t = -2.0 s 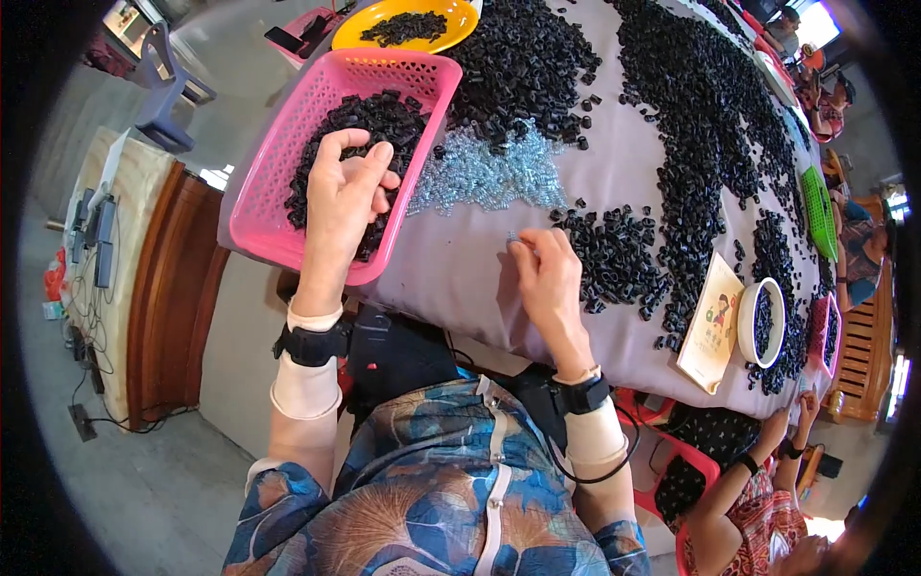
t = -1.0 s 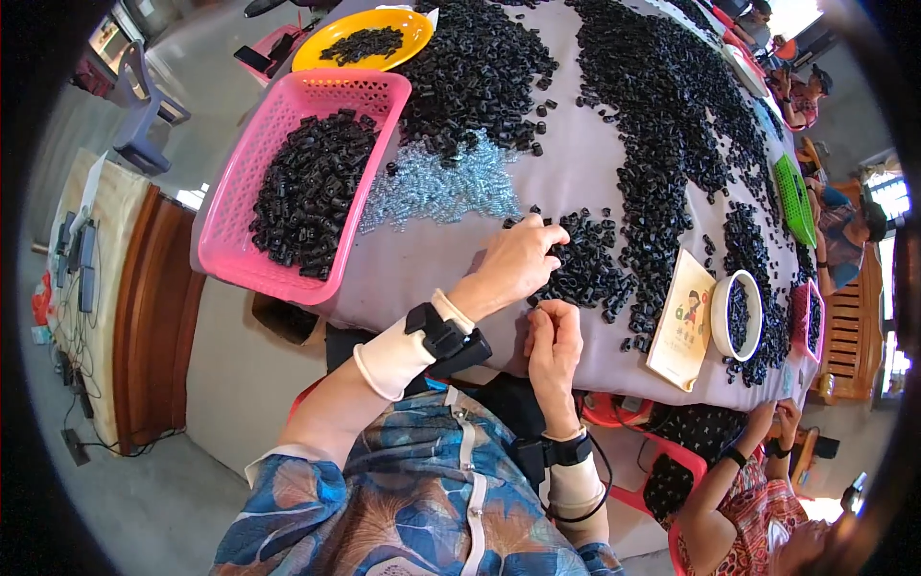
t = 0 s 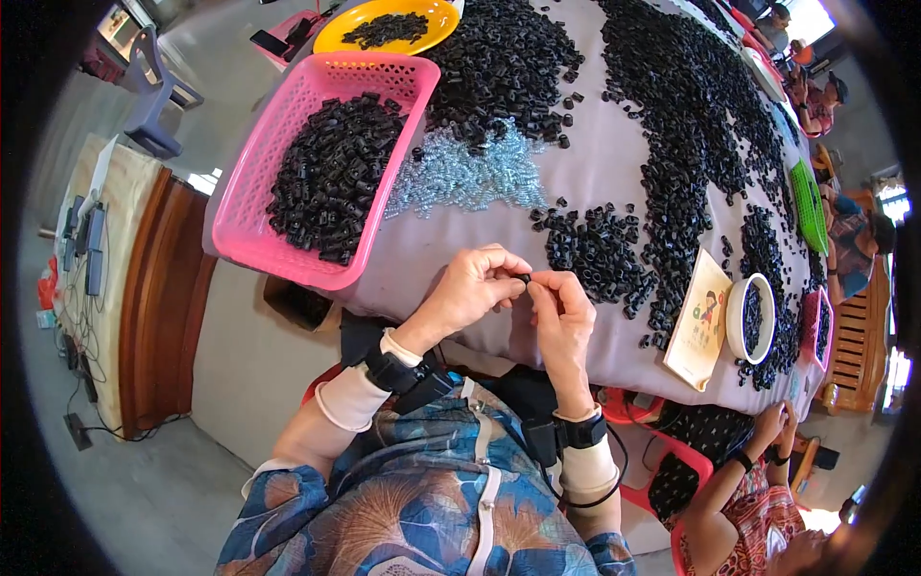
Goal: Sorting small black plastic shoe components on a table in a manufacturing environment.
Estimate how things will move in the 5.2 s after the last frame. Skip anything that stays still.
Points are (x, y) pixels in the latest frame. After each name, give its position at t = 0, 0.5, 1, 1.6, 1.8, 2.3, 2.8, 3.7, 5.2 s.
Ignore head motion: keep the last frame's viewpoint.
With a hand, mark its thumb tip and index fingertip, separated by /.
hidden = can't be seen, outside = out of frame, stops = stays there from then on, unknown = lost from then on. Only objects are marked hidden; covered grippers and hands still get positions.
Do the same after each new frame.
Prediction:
small black plastic shell: (522, 278) (501, 259) (497, 261) (490, 255) (488, 254) (489, 252) (480, 242) stops
left hand: (520, 282)/(527, 274) (500, 264)/(505, 254) (495, 268)/(501, 256) (488, 262)/(494, 251) (488, 261)/(493, 250) (490, 258)/(494, 249) (478, 247)/(481, 240) stops
right hand: (535, 288)/(536, 281) (512, 278)/(510, 260) (508, 266)/(505, 261) (501, 260)/(494, 249) (499, 260)/(494, 247) (501, 263)/(496, 248) (492, 220)/(488, 209) (496, 216)/(498, 206) (540, 230)/(544, 220)

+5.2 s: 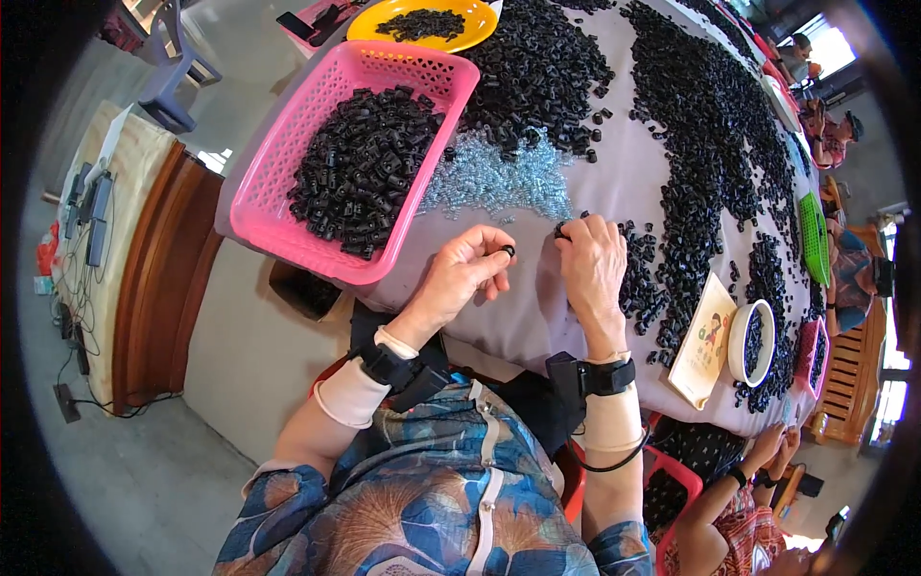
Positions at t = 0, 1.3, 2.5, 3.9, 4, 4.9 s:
small black plastic shell: (508, 251) (513, 264) (518, 280) (508, 257) hidden hidden
small black plastic cap: (560, 232) (515, 268) hidden hidden hidden hidden
left hand: (505, 256)/(509, 247) (507, 255)/(515, 249) (512, 278)/(516, 263) (501, 257)/(503, 243) (474, 225)/(479, 211) (550, 252)/(551, 248)
right hand: (563, 241)/(567, 232) (515, 275)/(521, 268) (510, 294)/(513, 263) (529, 272)/(523, 260) (523, 262)/(523, 250) (548, 303)/(553, 295)

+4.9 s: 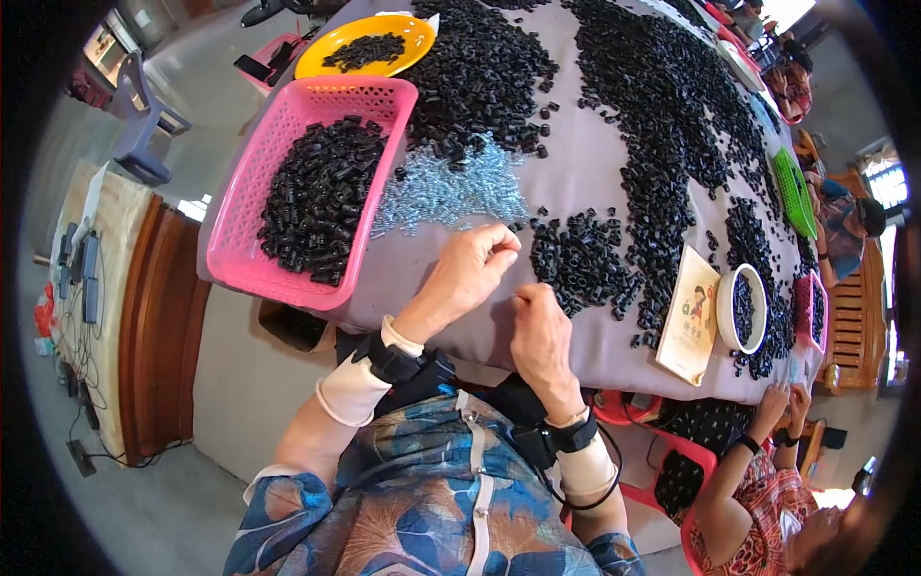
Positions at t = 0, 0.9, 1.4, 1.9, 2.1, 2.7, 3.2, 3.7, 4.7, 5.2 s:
small black plastic shell: hidden hidden (515, 290) (496, 276) (480, 265) (481, 264) (482, 264) (478, 263) (483, 267) (482, 271)
left hand: (510, 253)/(512, 249) (567, 274)/(569, 267) (513, 292)/(520, 283) (491, 277)/(500, 274) (473, 266)/(481, 262) (474, 266)/(480, 259) (473, 264)/(481, 258) (470, 260)/(479, 255) (473, 263)/(481, 256) (479, 266)/(486, 260)
right hand: (517, 302)/(520, 294) (571, 315)/(574, 309) (530, 294)/(527, 289) (503, 289)/(504, 279) (492, 282)/(490, 267) (517, 233)/(520, 230) (512, 251)/(511, 245) (500, 271)/(496, 261) (489, 276)/(491, 269) (488, 281)/(490, 275)

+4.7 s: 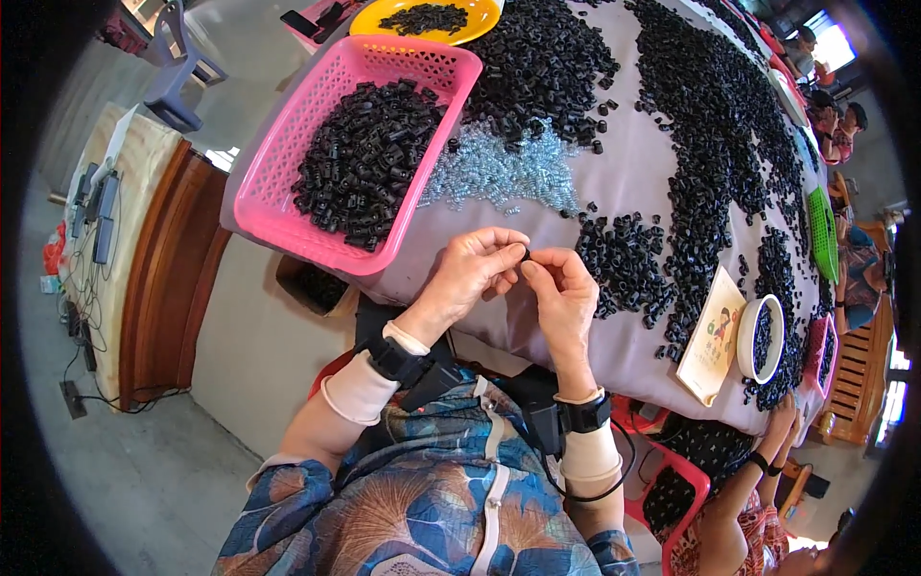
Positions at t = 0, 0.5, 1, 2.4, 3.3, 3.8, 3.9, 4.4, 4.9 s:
left hand: (516, 247)/(524, 241) (522, 252)/(529, 246) (518, 254)/(525, 246) (458, 193)/(457, 183) (528, 258)/(528, 252) (529, 260)/(533, 261) (529, 257)/(536, 256) (528, 258)/(533, 255) (543, 268)/(542, 268)
right hand: (531, 264)/(533, 257) (529, 269)/(533, 262) (512, 269)/(519, 251) (529, 283)/(529, 269) (542, 266)/(538, 261) (539, 271)/(538, 273) (539, 272)/(537, 274) (539, 277)/(540, 273) (551, 273)/(551, 276)

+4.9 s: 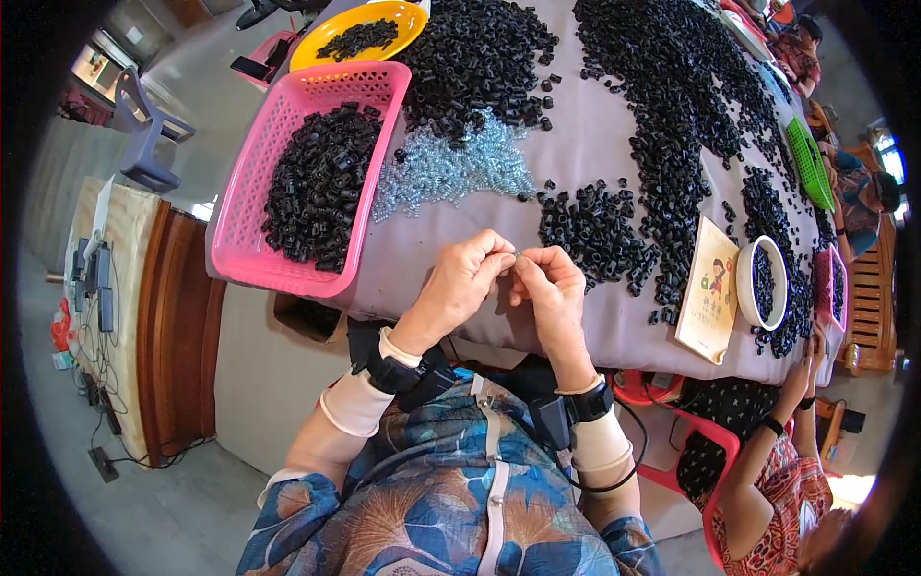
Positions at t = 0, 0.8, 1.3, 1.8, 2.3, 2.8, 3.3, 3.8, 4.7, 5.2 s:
small black plastic shell: hidden hidden hidden hidden (555, 276) (551, 280) (537, 269) (513, 258) (498, 252) (493, 246)
small translucent blue part: (514, 258) (499, 261) (512, 268) (530, 273) (547, 279) (563, 284) hidden hidden hidden hidden
left hand: (509, 256)/(510, 256) (497, 230)/(491, 260) (481, 194)/(470, 222) (499, 250)/(493, 245) (554, 286)/(553, 273) (551, 287)/(552, 272) (529, 264)/(534, 259) (507, 251)/(511, 248) (489, 244)/(496, 241) (481, 240)/(489, 237)
right hand: (520, 259)/(520, 262) (510, 267)/(514, 263) (535, 278)/(537, 272) (610, 281)/(610, 275) (598, 284)/(600, 279) (567, 289)/(571, 283) (546, 284)/(550, 280) (521, 268)/(527, 265) (493, 264)/(507, 256) (580, 222)/(579, 216)

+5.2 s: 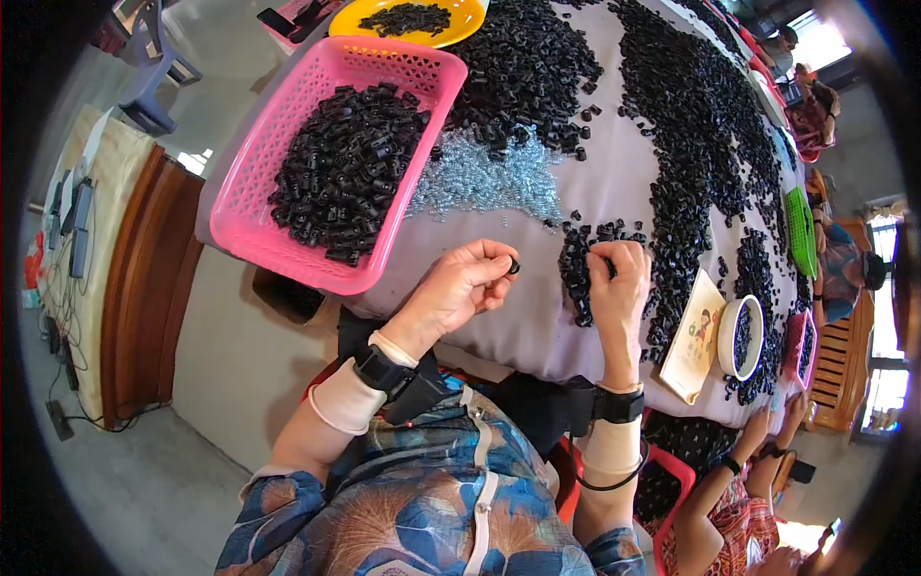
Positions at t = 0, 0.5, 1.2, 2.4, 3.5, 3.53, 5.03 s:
small black plastic cap: hidden (549, 223) (547, 218) (521, 276) hidden hidden hidden
right hand: (597, 257)/(598, 252) (559, 229)/(560, 221) (551, 220)/(552, 216) (526, 277)/(532, 281) (504, 294)/(506, 268) (505, 295)/(506, 269) (520, 293)/(515, 284)

